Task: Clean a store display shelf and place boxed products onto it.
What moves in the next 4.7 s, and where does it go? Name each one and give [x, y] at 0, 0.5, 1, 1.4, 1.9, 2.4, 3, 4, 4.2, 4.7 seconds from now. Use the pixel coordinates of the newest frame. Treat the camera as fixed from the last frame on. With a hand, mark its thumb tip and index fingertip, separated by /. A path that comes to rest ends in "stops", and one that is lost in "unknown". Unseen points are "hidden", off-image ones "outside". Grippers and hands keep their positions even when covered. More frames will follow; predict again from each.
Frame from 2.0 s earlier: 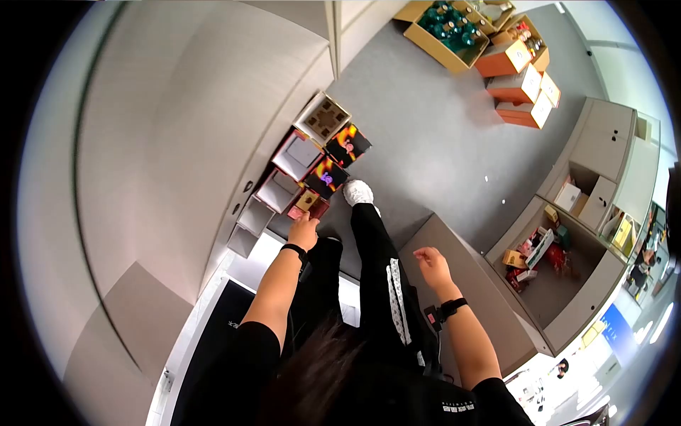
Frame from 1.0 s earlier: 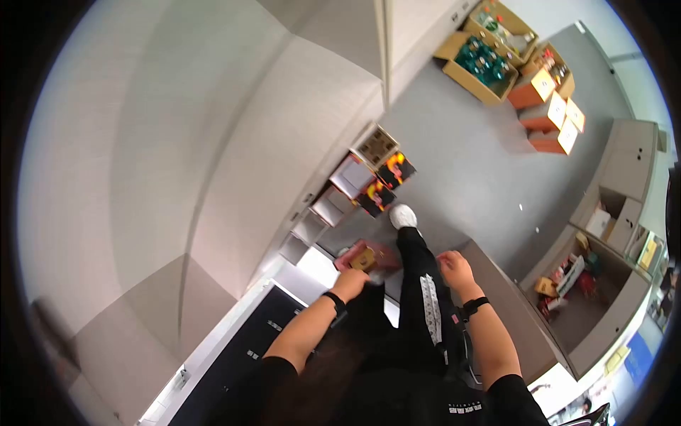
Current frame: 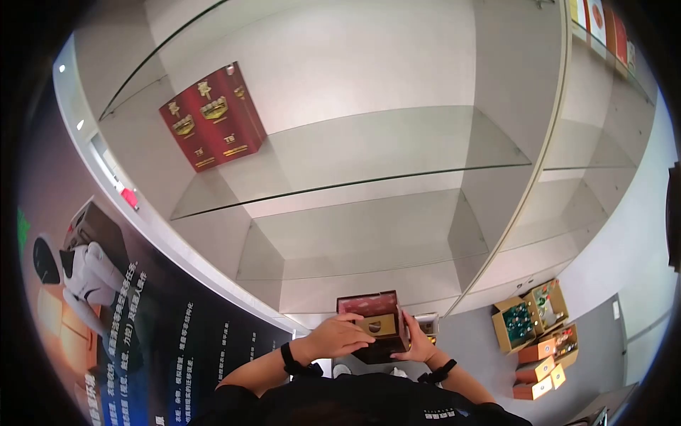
dark red liquor box: [372, 325] [335, 297] [376, 285] [317, 145] [277, 138] [272, 132] [278, 122] [281, 105] [280, 104] [274, 98]
left hand: [365, 346]/[371, 340] [314, 342]/[272, 310] [292, 318]/[263, 289] [256, 246]/[219, 200] [236, 191]/[213, 158] [236, 171]/[212, 132] [250, 119]/[262, 77] [260, 105]/[274, 66] [262, 104]/[274, 64] [275, 110]/[282, 84]
right hand: [391, 357]/[405, 311] [376, 331]/[381, 268] [300, 220]/[291, 200] [299, 242]/[300, 195] [266, 167]/[278, 121] [267, 156]/[273, 115] [311, 170]/[299, 145] [315, 161]/[310, 150] stops

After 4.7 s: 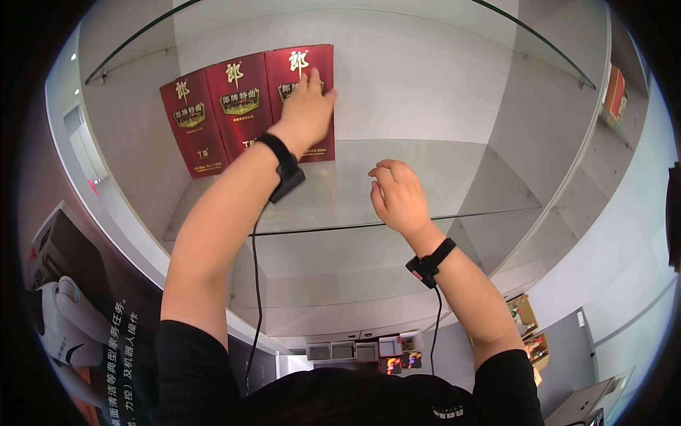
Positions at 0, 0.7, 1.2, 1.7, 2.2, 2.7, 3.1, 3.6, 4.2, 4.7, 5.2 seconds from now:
white liquor box with gold lettering: [318, 351] [318, 351] [318, 351] [318, 351] [318, 351] [316, 337] [327, 348] [371, 358] [400, 351] [404, 334] [394, 319]
left hand: [318, 114]/[333, 86] [377, 312]/[385, 309] [363, 341]/[364, 342] [352, 347]/[353, 345] [330, 352]/[327, 345] [323, 356]/[321, 350] [318, 361]/[317, 355] [357, 365]/[359, 368] [394, 370]/[397, 371] [378, 348]/[379, 329] [361, 347]/[354, 298]
right hand: [378, 184]/[376, 175] [415, 274]/[408, 272] [439, 375]/[435, 373] [429, 389]/[426, 388] [426, 396]/[425, 393] [423, 399]/[422, 396] [421, 393]/[420, 390] [408, 376]/[408, 364] [411, 382]/[422, 342] [420, 363]/[431, 315] [413, 336]/[412, 296]

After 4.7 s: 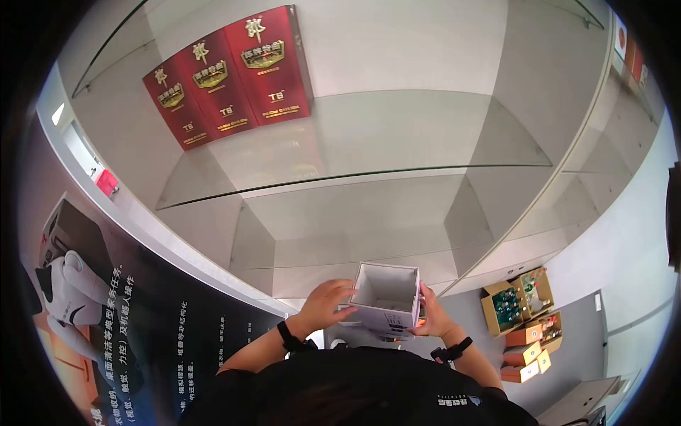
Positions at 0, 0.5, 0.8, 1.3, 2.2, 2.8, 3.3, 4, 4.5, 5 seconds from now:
white liquor box with gold lettering: [386, 298] [376, 281] [382, 281] [407, 271] [389, 100] [365, 89] [337, 70] [332, 53] [332, 54] [329, 37]
left hand: [355, 311]/[355, 291] [335, 308]/[337, 258] [346, 310]/[342, 258] [350, 318]/[349, 245] [315, 158]/[284, 71] [319, 102]/[276, 21] [296, 43]/outside [298, 31]/[328, 1] [300, 28]/[328, 1] [370, 108]/[389, 85]
right hand: [408, 331]/[421, 280] [395, 301]/[398, 257] [402, 294]/[406, 255] [428, 311]/[426, 271] [437, 104]/[422, 66] [387, 109]/[401, 49] [396, 165]/[400, 98] [479, 277]/[489, 251] [456, 326]/[459, 313] [453, 337]/[454, 327]

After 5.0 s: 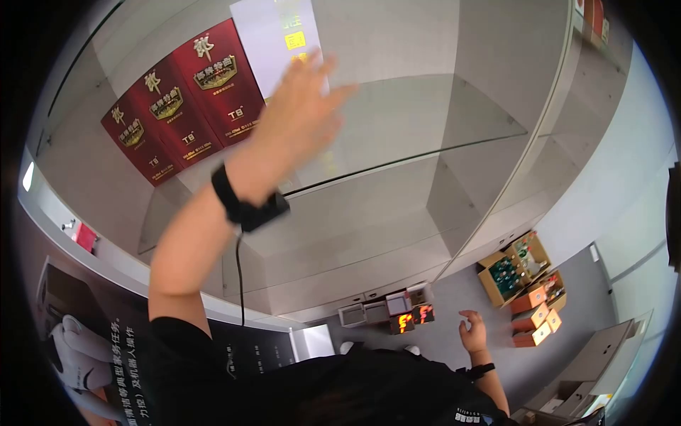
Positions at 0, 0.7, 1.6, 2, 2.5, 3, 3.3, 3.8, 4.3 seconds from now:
white liquor box with gold lettering: [352, 315] [352, 315] [348, 304] [349, 313] [374, 316] [414, 298] [433, 284] [425, 253] [473, 202]
left hand: [336, 113]/[353, 86] [355, 322]/[360, 321] [358, 320]/[357, 315] [346, 314]/[347, 317] [365, 326]/[372, 329] [413, 315]/[432, 319] [423, 296]/[455, 286] [408, 325]/[390, 260] [447, 317]/[414, 212]
right hand: [462, 323]/[461, 313] [445, 326]/[445, 323] [440, 344]/[439, 341] [436, 341]/[435, 338] [418, 328]/[419, 315] [437, 330]/[442, 283] [456, 317]/[463, 265] [482, 293]/[478, 228] [528, 260]/[506, 193]

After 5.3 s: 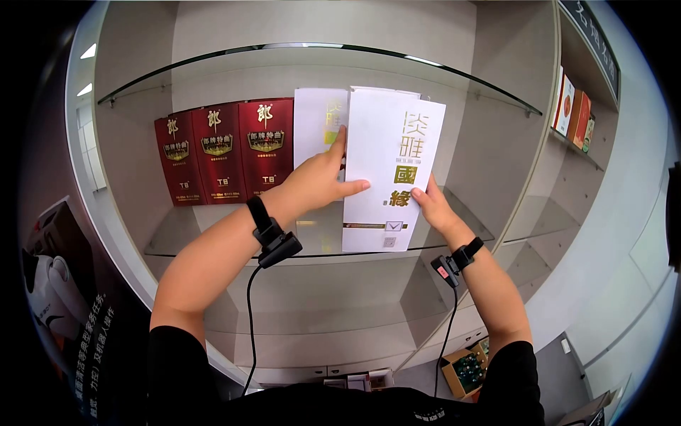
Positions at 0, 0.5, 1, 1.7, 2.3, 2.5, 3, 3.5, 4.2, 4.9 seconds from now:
white liquor box with gold lettering: [389, 170] [402, 173] [404, 169] [394, 157] [374, 151] [373, 147] [381, 147] [366, 143] stops
left hand: [366, 186]/[340, 126] [376, 178]/[361, 122] [371, 143]/[378, 90] [372, 135]/[392, 88] [358, 131]/[375, 90] [356, 125]/[373, 85] [361, 125]/[377, 90] [389, 248]/[419, 238] [351, 366]/[352, 364] [334, 383]/[332, 382]
right hand: [409, 188]/[414, 159] [419, 181]/[430, 147] [427, 163]/[442, 103] [416, 152]/[430, 98] [401, 145]/[413, 98] [399, 138]/[410, 92] [410, 174]/[413, 140] [438, 250]/[438, 246] [417, 375]/[418, 374] [397, 414]/[398, 414]

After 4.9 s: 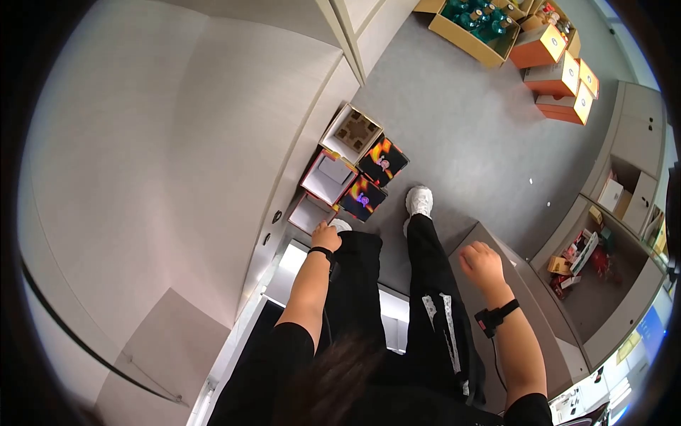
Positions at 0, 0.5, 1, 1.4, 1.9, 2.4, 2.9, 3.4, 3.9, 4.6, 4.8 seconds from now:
red and yellow liquor box: [312, 214] [319, 225] [324, 305] [311, 414] outside outside outside outside [137, 407] [112, 400] [112, 400]
left hand: [335, 234]/[331, 229] [326, 251]/[327, 252] [324, 343]/[337, 336] outside unknown
right hand: [461, 256]/[463, 256] [450, 262]/[450, 261] [434, 302]/[429, 298] outside/[356, 408] outside outside outside outside [347, 399]/[302, 393] [404, 300]/[394, 273] [427, 295]/[422, 271]

